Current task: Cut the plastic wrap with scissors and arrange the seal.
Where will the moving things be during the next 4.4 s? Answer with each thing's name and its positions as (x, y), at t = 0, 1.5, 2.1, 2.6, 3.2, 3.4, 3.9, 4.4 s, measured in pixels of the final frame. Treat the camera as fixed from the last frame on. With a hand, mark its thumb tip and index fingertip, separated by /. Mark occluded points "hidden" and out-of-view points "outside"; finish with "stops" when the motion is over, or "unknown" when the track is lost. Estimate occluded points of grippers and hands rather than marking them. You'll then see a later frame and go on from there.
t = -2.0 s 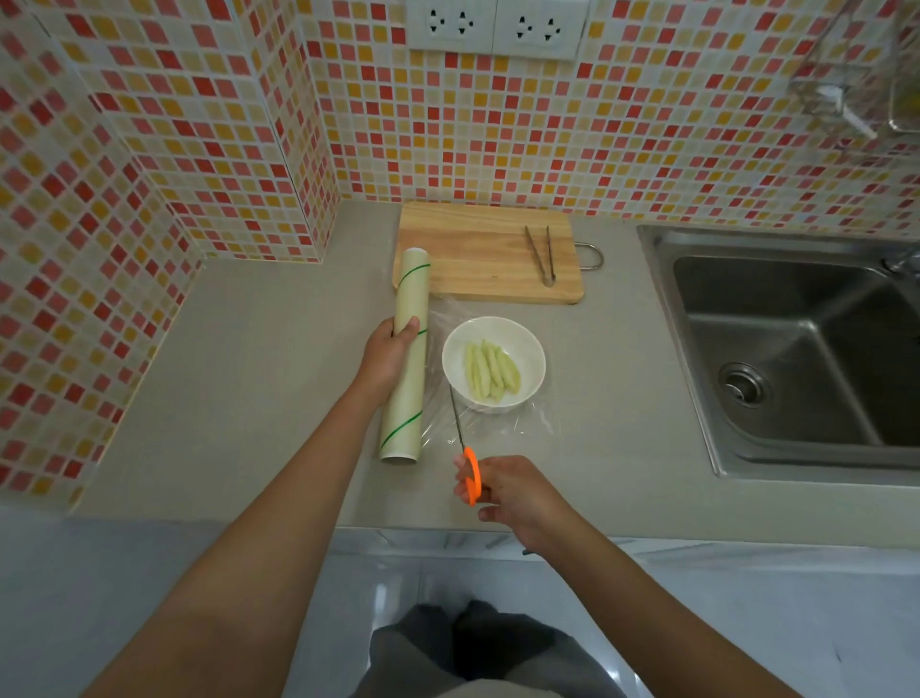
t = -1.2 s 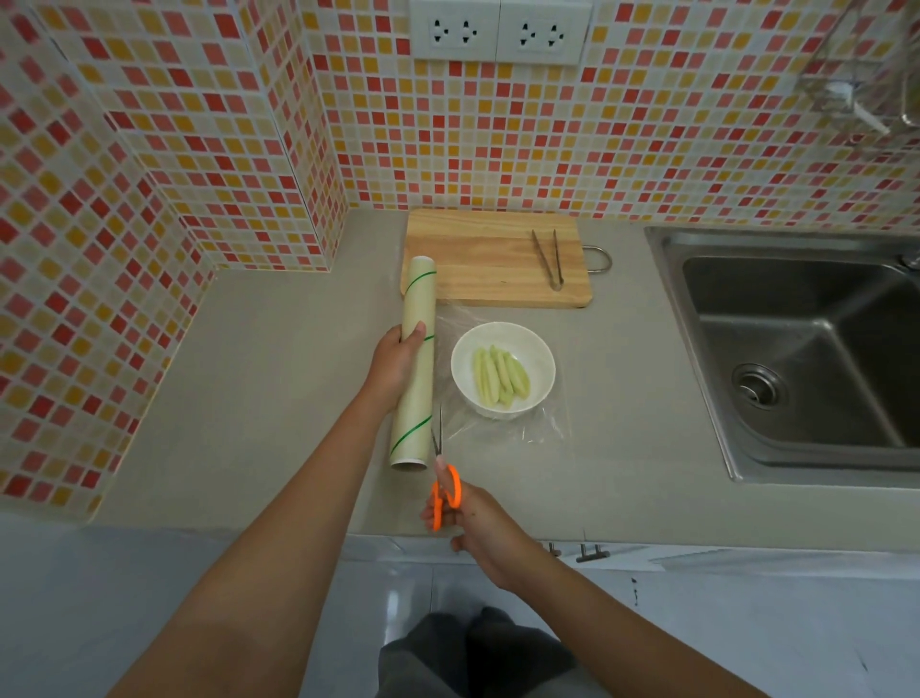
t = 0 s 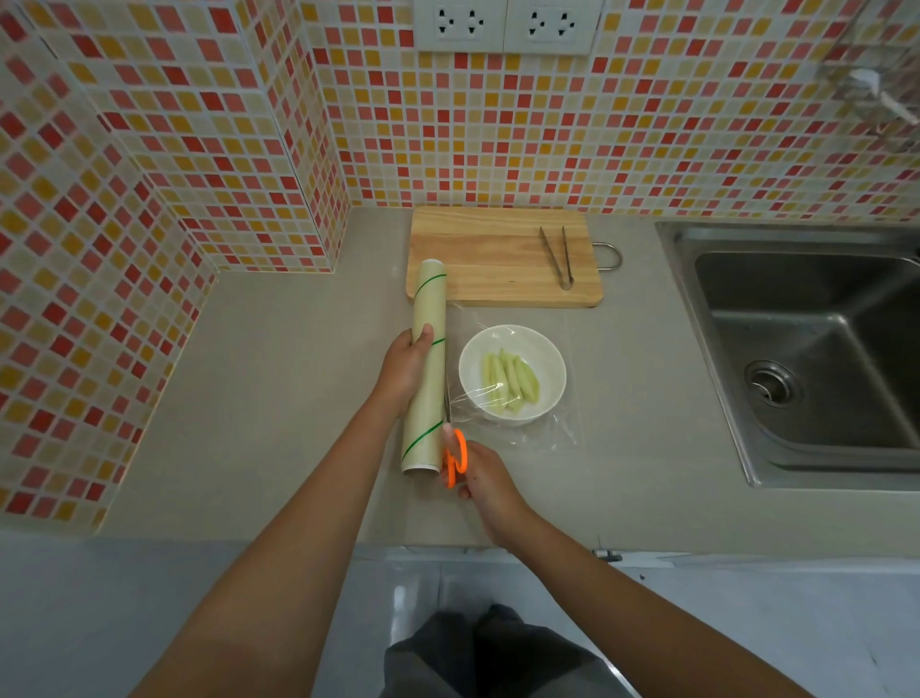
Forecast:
orange-handled scissors: (451, 430) (453, 385) (452, 363) (452, 345) (452, 325) (451, 324) (450, 332) (450, 313)
right hand: (444, 424)/(442, 466) (443, 378)/(449, 416) (443, 354)/(446, 392) (439, 334)/(446, 373) (438, 313)/(448, 350) (437, 312)/(447, 349) (439, 317)/(446, 356) (437, 296)/(446, 332)

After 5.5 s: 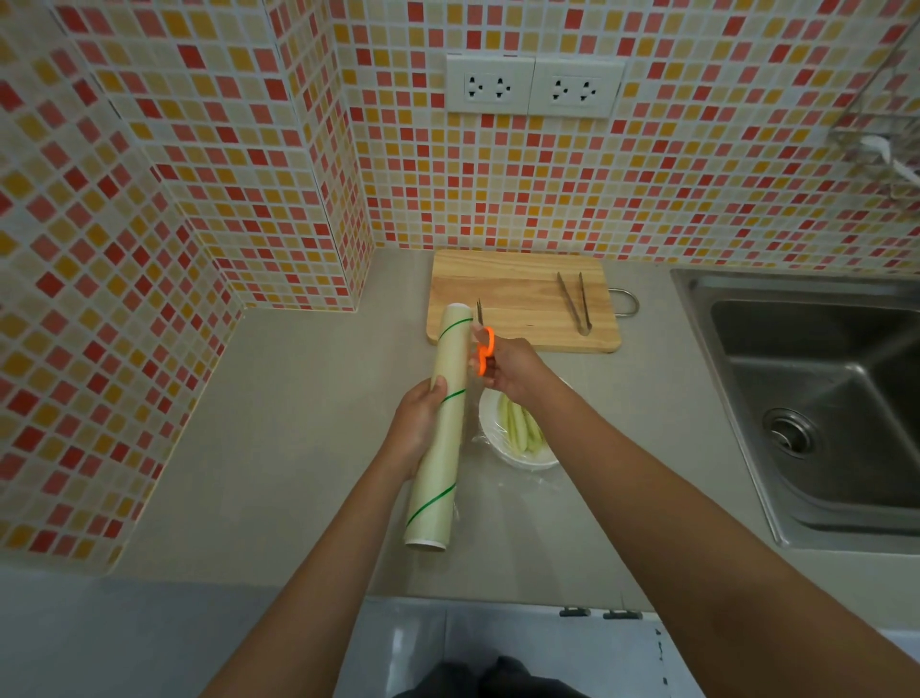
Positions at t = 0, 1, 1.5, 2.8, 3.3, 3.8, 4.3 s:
plastic wrap roll with green stripes: (447, 416) (418, 449) (417, 450) (421, 436) stops
orange-handled scissors: (483, 332) (630, 440) (634, 443) (637, 435) stops
clear plastic wrap sheet: (522, 432) (522, 432) (522, 432) (539, 418) stops
left hand: (445, 379)/(463, 393) (427, 429)/(393, 403) (426, 425)/(388, 400) (475, 378)/(479, 403) (464, 375)/(474, 395) (477, 386)/(483, 406) (476, 393)/(482, 403)
right hand: (470, 326)/(477, 351) (636, 453)/(638, 462) (646, 457)/(642, 454) (572, 389)/(554, 386) stops

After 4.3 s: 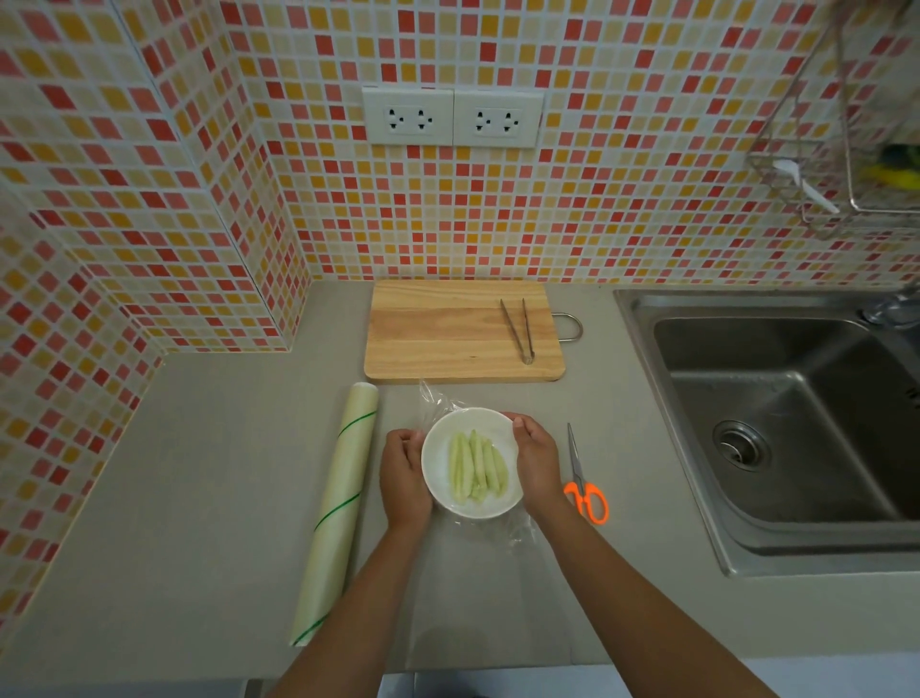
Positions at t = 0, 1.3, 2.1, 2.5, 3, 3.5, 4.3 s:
left hand: (413, 436)/(420, 445) (406, 420)/(417, 397) (402, 391)/(410, 371) (419, 422)/(406, 397) (422, 419)/(410, 393) (414, 405)/(447, 399) (415, 419)/(435, 462)
right hand: (517, 424)/(496, 418) (540, 411)/(524, 404) (506, 390)/(498, 406) (492, 401)/(492, 420) (543, 381)/(516, 389) (503, 416)/(482, 416) (523, 429)/(502, 421)

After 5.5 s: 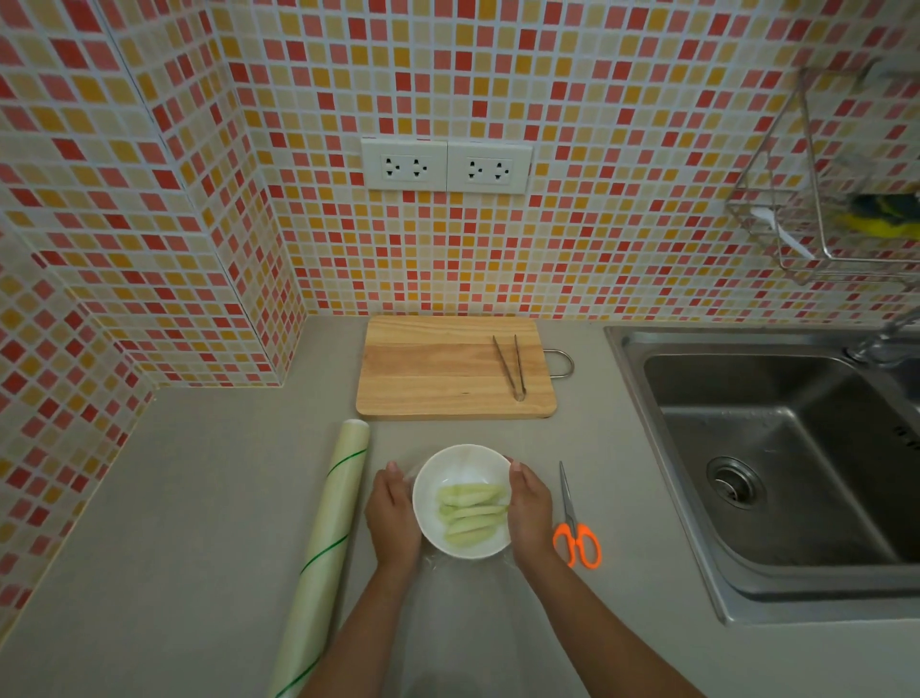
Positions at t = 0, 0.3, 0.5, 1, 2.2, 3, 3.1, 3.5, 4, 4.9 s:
white bowl of cucumber sticks: (467, 501) (468, 502) (468, 501) (469, 498) (468, 505) (464, 511) (464, 514) (468, 516) (466, 519) (464, 523)
clear plastic wrap sheet: (467, 501) (468, 502) (468, 501) (469, 498) (468, 505) (464, 511) (464, 514) (468, 516) (466, 519) (464, 523)
left hand: (392, 469)/(408, 495) (401, 466)/(415, 470) (402, 470)/(428, 469) (394, 444)/(418, 432) (419, 434)/(460, 456) (410, 443)/(447, 453) (414, 441)/(453, 455) (416, 445)/(456, 462) (408, 441)/(441, 449) (402, 467)/(440, 470)
right hand: (514, 468)/(492, 476) (512, 466)/(489, 467) (515, 467)/(493, 461) (520, 440)/(498, 437) (508, 445)/(473, 459) (494, 457)/(468, 468) (494, 451)/(470, 465) (485, 440)/(462, 463) (508, 444)/(473, 467) (490, 460)/(466, 489)

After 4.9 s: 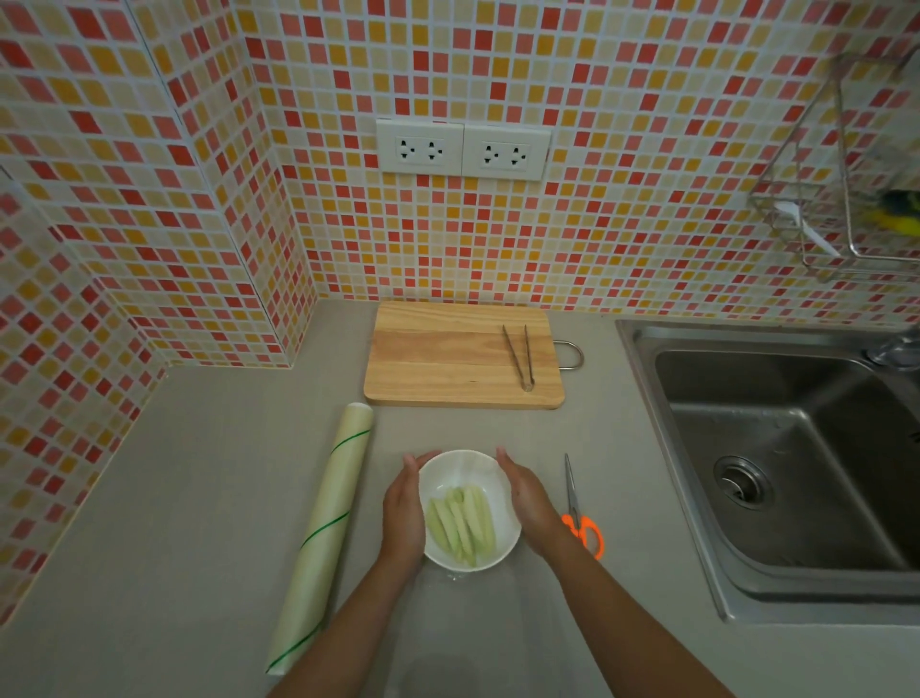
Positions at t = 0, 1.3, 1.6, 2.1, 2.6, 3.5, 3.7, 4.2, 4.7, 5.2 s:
white bowl of cucumber sticks: (467, 509) (478, 471) (477, 466) (474, 466) (474, 476) (463, 479) (465, 475) (469, 464) (466, 457) (466, 452)
clear plastic wrap sheet: (467, 509) (478, 471) (477, 466) (474, 466) (474, 476) (463, 479) (465, 475) (469, 464) (466, 457) (466, 452)
left hand: (408, 452)/(446, 457) (422, 426)/(456, 447) (426, 428)/(448, 445) (429, 420)/(448, 436) (434, 426)/(451, 442) (403, 453)/(427, 457) (404, 444)/(427, 448) (408, 418)/(441, 428) (395, 444)/(429, 438) (412, 441)/(436, 436)
right hand: (495, 448)/(471, 476) (528, 439)/(502, 450) (526, 439)/(501, 448) (506, 411)/(472, 430) (512, 418)/(488, 443) (530, 445)/(492, 438) (533, 447)/(495, 437) (523, 433)/(493, 439) stops

